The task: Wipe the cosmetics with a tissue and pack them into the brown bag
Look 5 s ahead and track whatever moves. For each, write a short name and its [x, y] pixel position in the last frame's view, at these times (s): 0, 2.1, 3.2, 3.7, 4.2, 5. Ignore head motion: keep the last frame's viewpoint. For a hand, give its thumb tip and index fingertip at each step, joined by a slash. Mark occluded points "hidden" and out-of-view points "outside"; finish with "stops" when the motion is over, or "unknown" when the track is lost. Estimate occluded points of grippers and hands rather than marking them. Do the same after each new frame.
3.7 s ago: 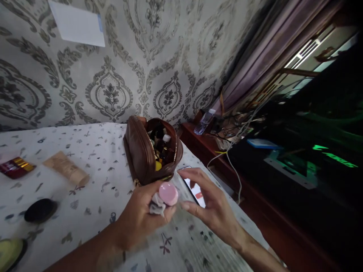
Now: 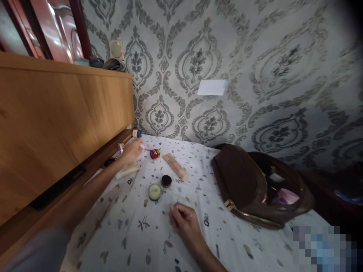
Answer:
pale pink tube with silver cap: [146, 147] [146, 147] [146, 147] [149, 146] [166, 135] outside
round jar with dark blue lid: [137, 133] [188, 203] [187, 202] [188, 201] [193, 203] [193, 203]
left hand: [140, 147]/[143, 144] [141, 151]/[144, 149] [124, 147]/[120, 149] [148, 149]/[145, 145] [168, 141]/[164, 140] [261, 236]/[262, 230]
right hand: [169, 203]/[172, 221] [182, 208]/[188, 194] [183, 208]/[187, 192] [184, 209]/[189, 191] [208, 203]/[208, 187] unknown

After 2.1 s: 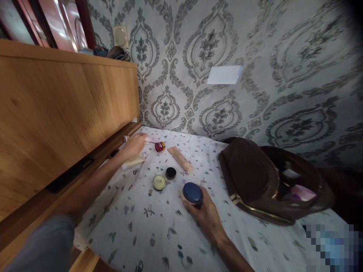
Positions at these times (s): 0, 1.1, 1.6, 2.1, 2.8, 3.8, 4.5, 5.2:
crumpled white tissue: hidden hidden hidden hidden hidden [249, 214] [257, 229] [265, 246]
pale pink tube with silver cap: [150, 139] [150, 139] [154, 139] [171, 127] [253, 258] [265, 235] [259, 252] [299, 247]
left hand: [146, 143]/[148, 141] [129, 140]/[126, 141] [153, 141]/[150, 138] [173, 133]/[169, 132] [268, 229]/[269, 224] [263, 195]/[257, 198] [262, 186]/[254, 188] [289, 254]/[271, 232]
right hand: [185, 199]/[192, 187] [186, 199]/[192, 184] [188, 200]/[193, 183] [213, 195]/[214, 180] unknown

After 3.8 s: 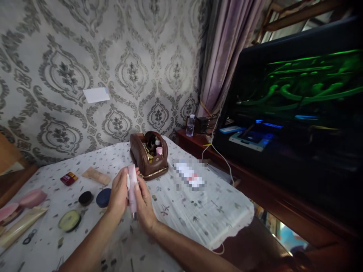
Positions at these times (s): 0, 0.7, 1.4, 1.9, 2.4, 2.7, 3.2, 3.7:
crumpled white tissue: [128, 184] [134, 189] [140, 195] [140, 207] [124, 185] [119, 176] [137, 198] [127, 182]
pale pink tube with silver cap: [133, 190] [129, 203] [149, 182] [145, 184] [135, 197] [131, 203] [139, 192] [131, 209]
left hand: [126, 168]/[133, 170] [127, 162]/[129, 165] [145, 190]/[145, 184] [145, 194]/[141, 200] [133, 185]/[127, 179] [122, 171]/[118, 170] [139, 195]/[139, 197] [130, 180]/[128, 180]
right hand: [135, 184]/[131, 174] [127, 188]/[121, 181] [154, 170]/[151, 167] [148, 172]/[145, 173] [136, 181]/[139, 180] [129, 186]/[131, 188] [139, 176]/[133, 185] [128, 181]/[121, 192]

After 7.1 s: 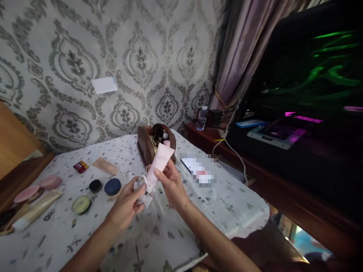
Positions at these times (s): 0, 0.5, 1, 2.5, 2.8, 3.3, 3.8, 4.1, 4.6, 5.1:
crumpled white tissue: [142, 191] [151, 138] [155, 141] [152, 142] [151, 142] [150, 140] stops
pale pink tube with silver cap: [159, 165] [203, 128] [161, 122] [161, 139] [161, 144] [157, 142] [157, 142] [156, 140] [155, 141] [155, 138]
left hand: [148, 184]/[147, 183] [151, 138]/[156, 134] [154, 141]/[160, 137] [150, 141]/[155, 137] [149, 142]/[154, 136] [149, 141]/[153, 134] [149, 139]/[152, 135] stops
right hand: [155, 169]/[157, 162] [206, 124]/[202, 125] [163, 115]/[165, 117] [159, 140]/[163, 142] [160, 142]/[161, 143] [156, 137]/[159, 138] [155, 136]/[158, 137] [154, 136]/[157, 136] [152, 137]/[154, 135] [158, 141]/[150, 134]

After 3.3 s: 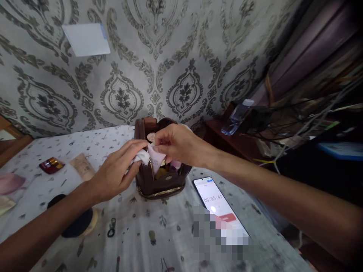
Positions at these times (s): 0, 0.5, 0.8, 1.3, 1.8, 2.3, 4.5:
crumpled white tissue: [142, 157] [140, 155] [140, 155] [141, 156] [141, 156] [140, 155] outside
pale pink tube with silver cap: [157, 157] [156, 155] [155, 152] [154, 152] [154, 148] [150, 143] [149, 144]
left hand: [140, 159]/[151, 145] [140, 155]/[149, 145] [141, 157]/[150, 148] [142, 158]/[150, 151] [142, 159]/[150, 150] [141, 158]/[149, 151] outside/[10, 144]
right hand: [155, 150]/[161, 155] [155, 146]/[158, 150] [153, 144]/[158, 147] [151, 144]/[153, 145] [158, 160]/[147, 141] [150, 158]/[143, 141] [172, 181]/[162, 178]

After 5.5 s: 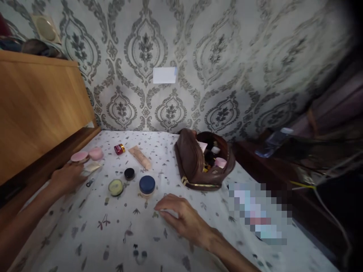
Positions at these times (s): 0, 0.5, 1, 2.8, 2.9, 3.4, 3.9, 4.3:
crumpled white tissue: hidden hidden [103, 174] [148, 185] [151, 190] [145, 178] [147, 180] [142, 187]
cream yellow tube with white cap: [91, 169] [99, 175] [107, 180] [104, 179] stops
right hand: [159, 211]/[152, 212] [148, 212]/[145, 209] [150, 211]/[145, 209] [143, 189]/[144, 179] [145, 189]/[145, 180] [139, 193]/[145, 181] [145, 190]/[148, 172] [140, 191]/[147, 175]

